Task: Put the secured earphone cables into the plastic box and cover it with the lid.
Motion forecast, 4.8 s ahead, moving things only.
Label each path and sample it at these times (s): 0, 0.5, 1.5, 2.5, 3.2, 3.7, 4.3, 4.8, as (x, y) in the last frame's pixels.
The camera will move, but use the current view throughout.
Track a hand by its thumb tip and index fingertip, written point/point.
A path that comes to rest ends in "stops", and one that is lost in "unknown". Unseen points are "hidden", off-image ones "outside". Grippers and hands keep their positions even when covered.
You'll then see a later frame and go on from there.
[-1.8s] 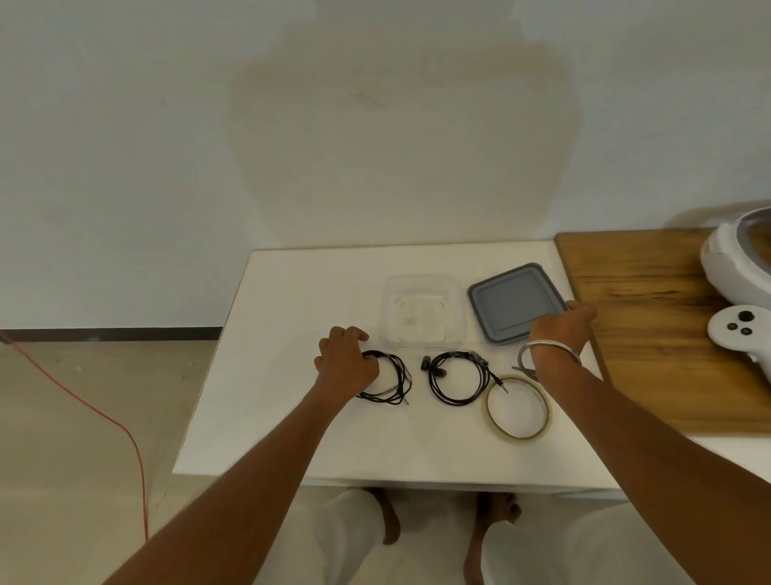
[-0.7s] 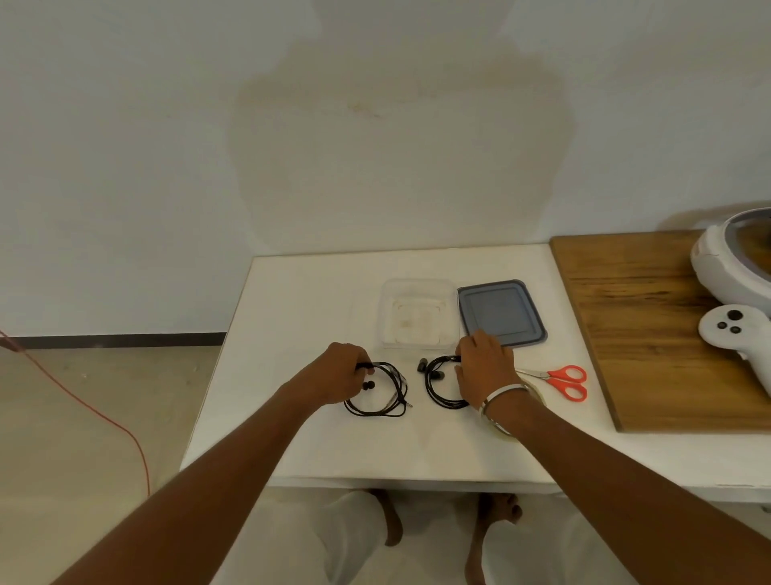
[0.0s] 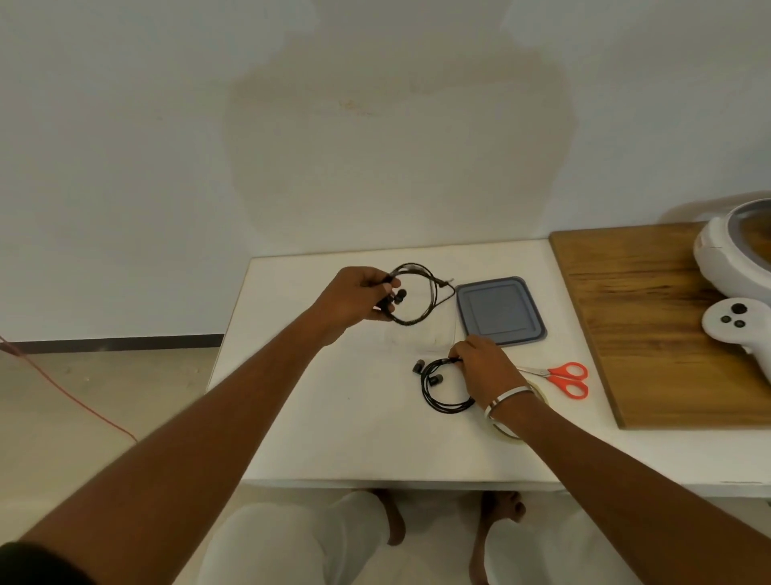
coiled black earphones: (411, 293) (423, 308) (399, 336) (414, 345) stops
coiled black earphones: (447, 385) (446, 386) (446, 389) (411, 326) (407, 337) stops
clear plastic box: (418, 315) (418, 315) (406, 327) (412, 337) stops
gray square lid: (500, 311) (500, 311) (500, 311) (500, 311) (500, 311) (497, 312) (504, 289) (486, 282)
left hand: (386, 288)/(397, 288) (405, 311)/(409, 310) (374, 315)/(377, 310) (381, 345)/(377, 340) (361, 336)/(370, 340) (356, 337)/(360, 330) (361, 331)/(366, 325) (370, 330)/(374, 327)
right hand: (460, 358)/(450, 350) (458, 358)/(449, 349) (457, 359)/(448, 357) (438, 310)/(431, 311) (441, 323)/(436, 322) (469, 340)/(489, 327) (480, 314)/(492, 278) (514, 278)/(523, 268)

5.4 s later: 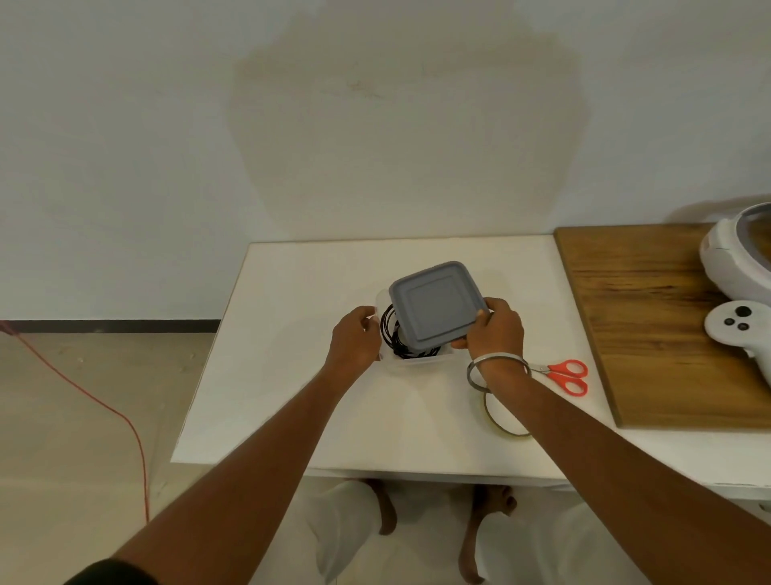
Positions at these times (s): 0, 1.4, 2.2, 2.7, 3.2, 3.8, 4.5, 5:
clear plastic box: (416, 338) (424, 340) (426, 332) (443, 315) (491, 284) (511, 278) stops
gray square lid: (438, 305) (424, 322) (426, 316) (444, 297) (494, 268) (514, 261) stops
roll of clear tape: (514, 408) (514, 408) (514, 408) (514, 408) (514, 408) (514, 408) (512, 401) (531, 386)
red-handled scissors: (559, 374) (559, 374) (559, 374) (559, 374) (559, 374) (559, 374) (559, 358) hidden
left hand: (372, 318)/(376, 310) (402, 358)/(383, 295) (408, 345)/(389, 283) (413, 310)/(403, 278) (469, 280)/(459, 257) (480, 322)/(461, 306) (487, 380)/(489, 362) (511, 362)/(525, 340)
right hand: (479, 311)/(479, 305) (461, 324)/(465, 318) (459, 293)/(465, 303) (479, 292)/(483, 266) (533, 269)/(534, 245) (547, 300)/(549, 281) (542, 362)/(545, 350) (581, 367)/(570, 349)

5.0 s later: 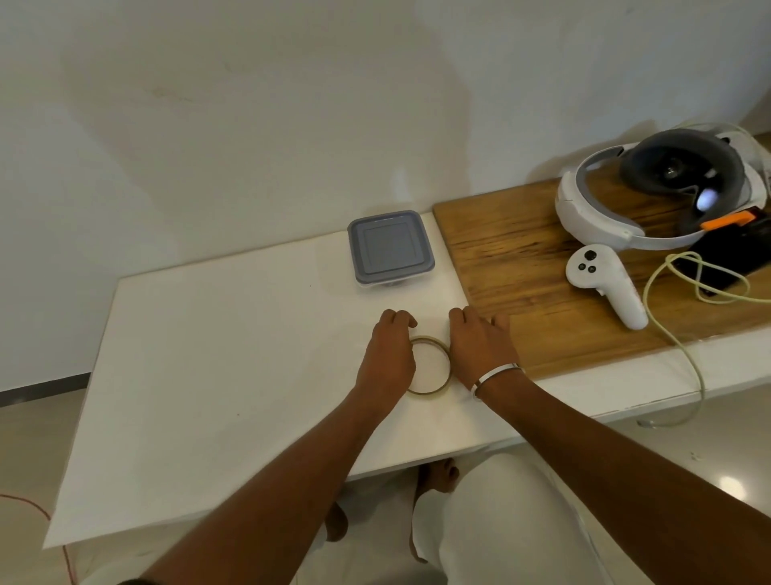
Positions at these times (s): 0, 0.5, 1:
right hand: (465, 337)/(455, 322) (457, 333)/(448, 316) (437, 332)/(428, 309)

